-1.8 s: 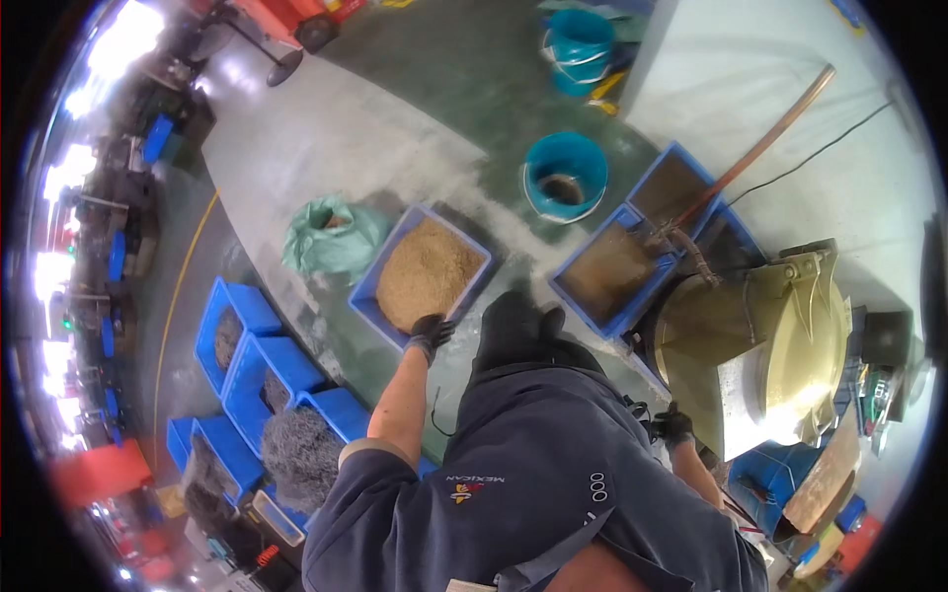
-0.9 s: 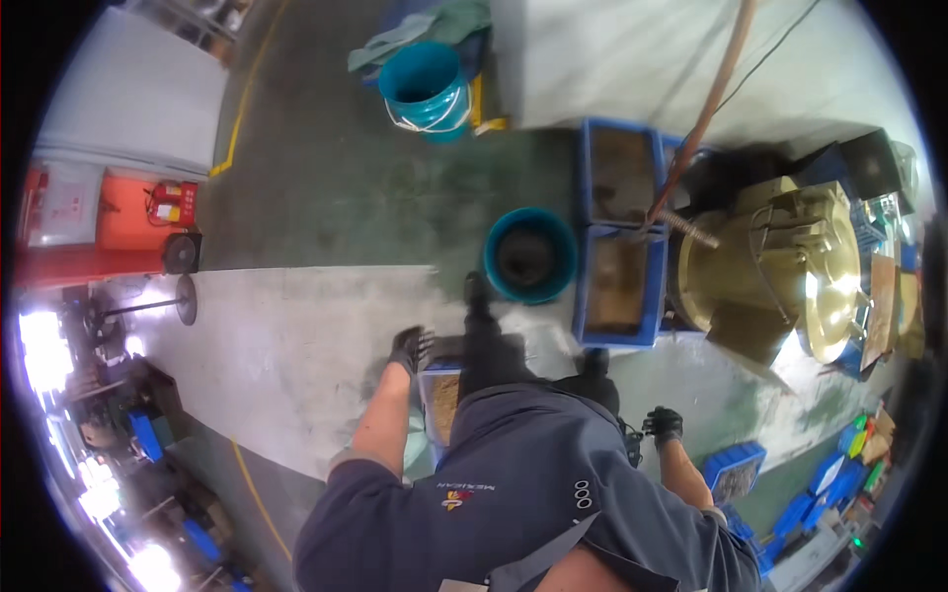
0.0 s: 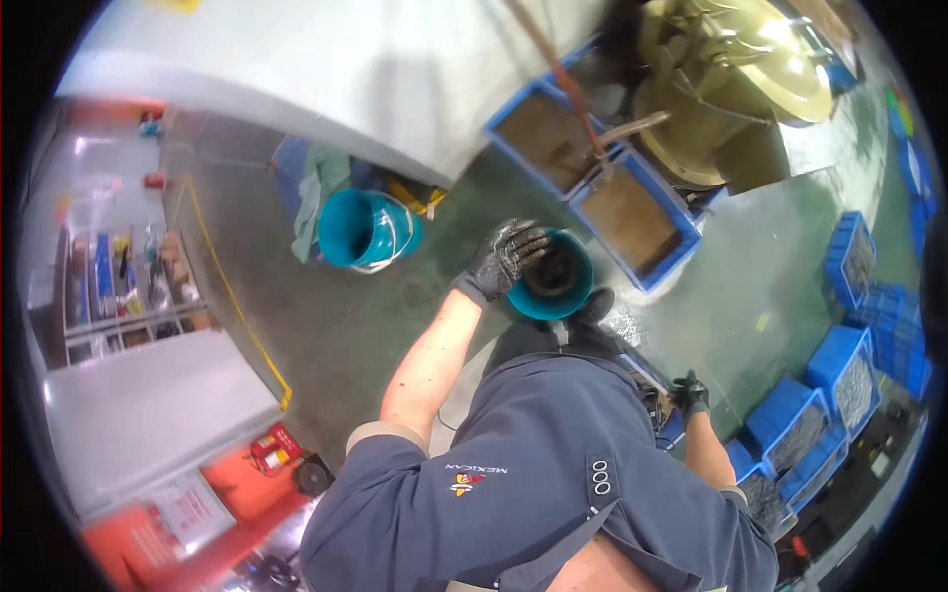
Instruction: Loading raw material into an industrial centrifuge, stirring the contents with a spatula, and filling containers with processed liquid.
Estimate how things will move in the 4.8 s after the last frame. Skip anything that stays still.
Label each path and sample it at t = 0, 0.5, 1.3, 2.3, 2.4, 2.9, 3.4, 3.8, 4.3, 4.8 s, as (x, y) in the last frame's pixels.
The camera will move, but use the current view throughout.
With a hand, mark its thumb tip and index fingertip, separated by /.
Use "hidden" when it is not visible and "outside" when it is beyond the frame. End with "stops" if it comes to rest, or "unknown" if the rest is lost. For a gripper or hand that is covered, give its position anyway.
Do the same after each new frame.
long wooden-handled shovel: (560, 74) (560, 74) (521, 36) outside outside outside outside outside outside (622, 27)
left hand: (518, 239)/(534, 225) (561, 224)/(570, 220) (583, 103)/(584, 102) outside outside (617, 19)/(611, 16) (604, 15)/(601, 13) (607, 19)/(604, 17) (611, 28)/(614, 26) (621, 59)/(632, 59)
right hand: (685, 373)/(675, 384) (618, 429)/(597, 428) (447, 411)/(429, 404) (487, 373)/(472, 361) (485, 368)/(469, 357) (424, 383)/(412, 362) (431, 369)/(414, 358) (463, 365)/(444, 356) (466, 347)/(448, 339) (460, 338)/(441, 332)

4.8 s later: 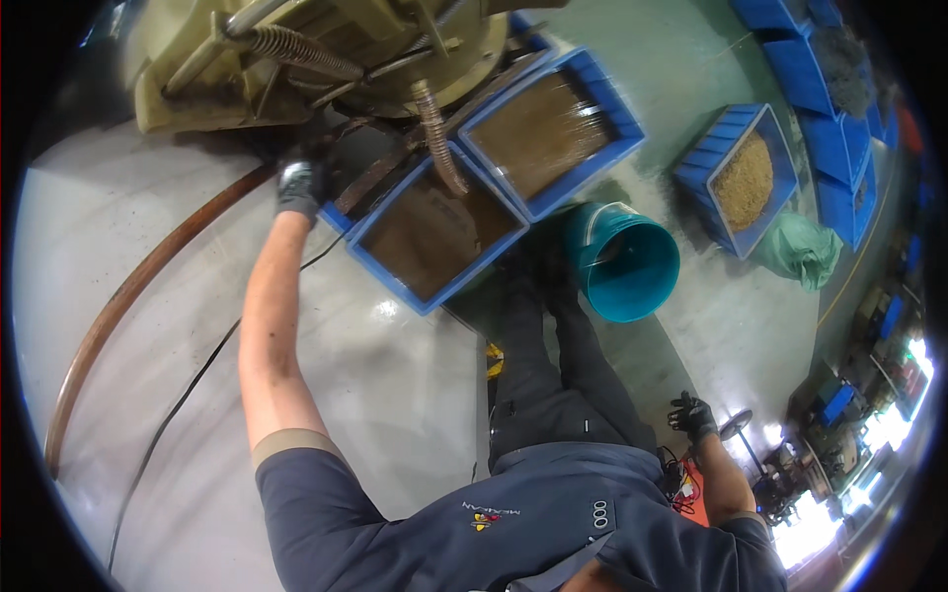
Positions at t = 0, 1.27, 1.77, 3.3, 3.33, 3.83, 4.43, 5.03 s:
corrugated drain hose: (437, 145) (440, 186) (431, 199) (486, 169) (484, 168) (507, 158) (535, 138) (507, 156)
blue plastic liquid bin: (436, 232) (436, 232) (436, 232) (436, 232) (436, 232) (436, 232) (463, 205) (451, 233)
left hand: (325, 165)/(321, 145) (455, 185)/(446, 188) (439, 190)/(430, 194) (489, 160)/(481, 157) (490, 162)/(483, 159) (440, 243)/(451, 232) (482, 231)/(488, 228) (476, 265)/(475, 261)
right hand: (682, 387)/(670, 400) (507, 255)/(497, 249) (486, 220)/(478, 216) (528, 188)/(528, 161) (524, 185)/(522, 159) (513, 192)/(528, 162) (538, 141)/(534, 137) (518, 174)/(515, 167)

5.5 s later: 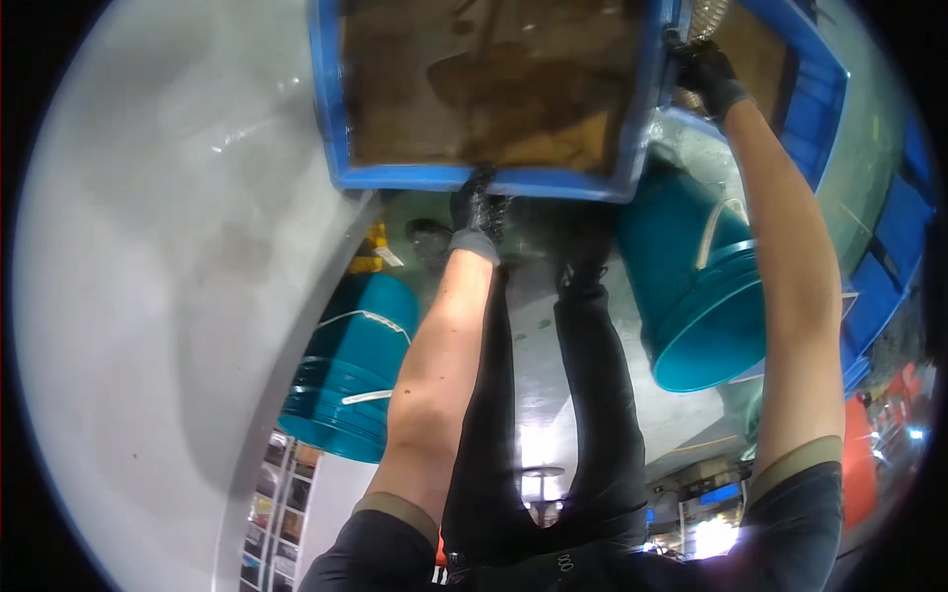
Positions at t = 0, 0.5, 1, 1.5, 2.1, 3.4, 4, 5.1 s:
corrugated drain hose: (707, 15) (720, 15) outside outside outside stops
blue plastic liquid bin: (486, 77) (500, 121) (492, 149) (502, 171) (503, 174) (482, 170) (473, 172) (508, 200)
blue plastic liquid bin: (758, 77) (758, 77) (758, 77) (758, 77) (691, 24) (521, 12) stops
left hand: (487, 171)/(485, 169) (497, 216)/(491, 212) (491, 248)/(480, 237) (495, 266)/(480, 258) (499, 271)/(489, 263) (380, 251)/(362, 252) (376, 258)/(358, 255) (355, 184)/(361, 181)
right hand: (671, 45)/(664, 41) (688, 22)/(684, 31) (673, 21)/(677, 30) (691, 16)/(715, 26) (601, 10)/(617, 15) (626, 207)/(625, 182) (626, 195)/(632, 171) (649, 229)/(656, 205)

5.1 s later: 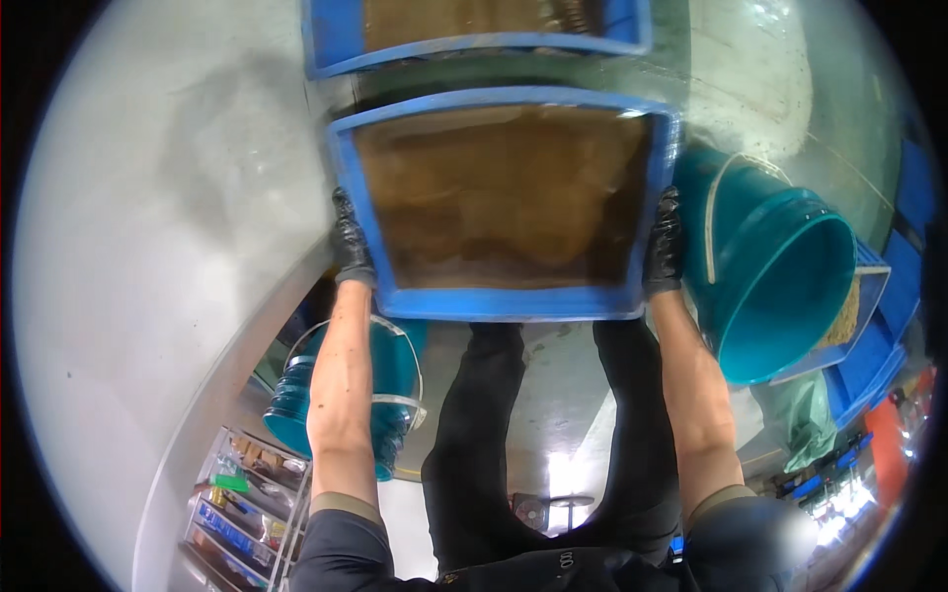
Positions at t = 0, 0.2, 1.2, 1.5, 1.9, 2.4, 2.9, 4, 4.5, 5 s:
blue plastic liquid bin: (504, 201) (500, 223) (529, 402) (584, 436) (601, 417) (592, 402) (592, 400) (597, 412) (602, 427) (596, 429)
left hand: (348, 192)/(360, 192) (332, 220)/(348, 213) (296, 389)/(329, 350) (333, 436)/(374, 402) (360, 424)/(396, 385) (358, 424)/(390, 382) (363, 424)/(392, 382) (360, 438)/(400, 402) (356, 443)/(393, 408) (343, 435)/(378, 401)
right hand: (661, 223)/(665, 195) (662, 249)/(666, 222) (681, 405)/(692, 383) (714, 420)/(712, 406) (714, 405)/(710, 392) (695, 378)/(715, 359) (696, 375)/(716, 356) (697, 394)/(704, 368) (708, 411)/(713, 381) (718, 407)/(700, 384)

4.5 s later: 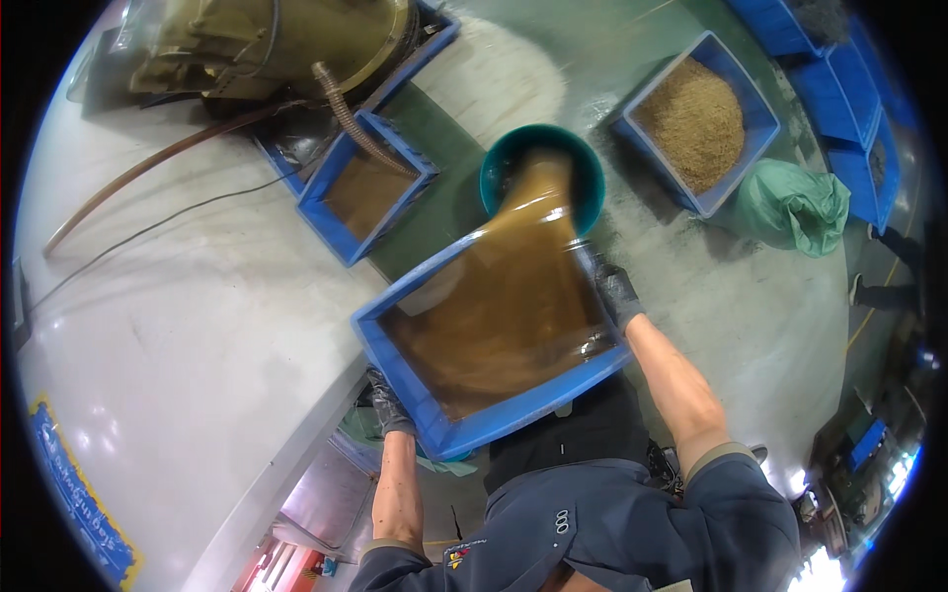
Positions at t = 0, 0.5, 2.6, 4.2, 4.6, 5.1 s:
blue plastic liquid bin: (493, 323) (492, 326) (454, 351) (454, 334) (444, 336) (442, 326)
left hand: (370, 368)/(392, 360) (366, 368)/(385, 360) (317, 386)/(344, 374) (310, 322)/(346, 333) (293, 307)/(315, 337) (292, 279)/(318, 292)
right hand: (594, 275)/(590, 258) (591, 266)/(588, 268) (565, 278)/(558, 270) (567, 260)/(572, 242) (576, 250)/(565, 234) (602, 244)/(577, 235)

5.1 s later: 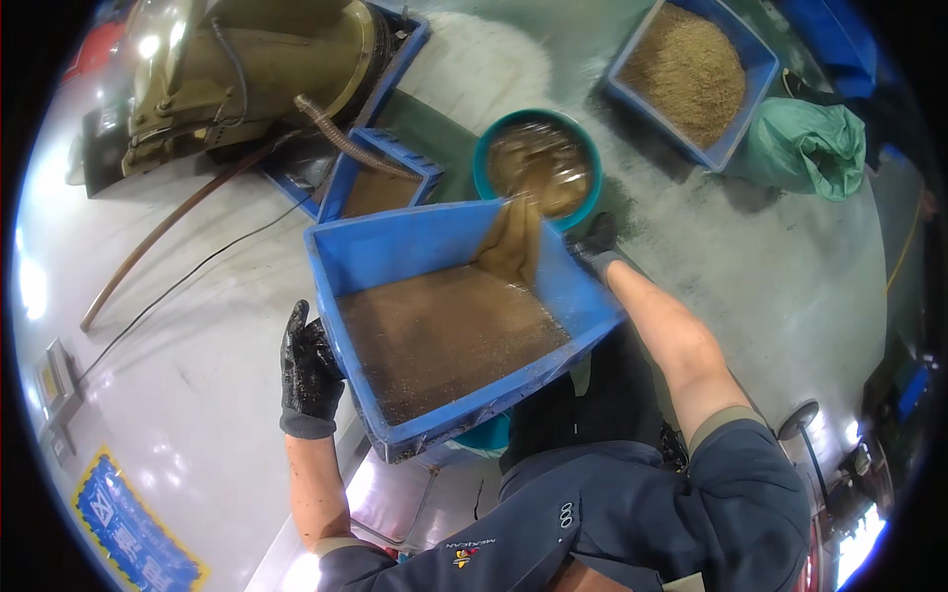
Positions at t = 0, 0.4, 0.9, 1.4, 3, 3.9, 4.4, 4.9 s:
blue plastic liquid bin: (452, 329) (449, 328) (453, 321) (452, 316) (462, 299) (460, 299) (459, 316) (461, 294)
left hand: (301, 315)/(324, 322) (292, 309)/(326, 318) (300, 290)/(329, 299) (291, 274)/(326, 284) (294, 243)/(331, 250) (309, 294)/(327, 290) (329, 351)/(350, 354) (334, 351)/(349, 341)
right hand: (610, 217)/(586, 211) (606, 220)/(583, 207) (579, 224)/(581, 210) (571, 225)/(578, 214) (617, 222)/(587, 206) (580, 206)/(568, 204) (568, 252)/(561, 249) (591, 247)/(589, 235)

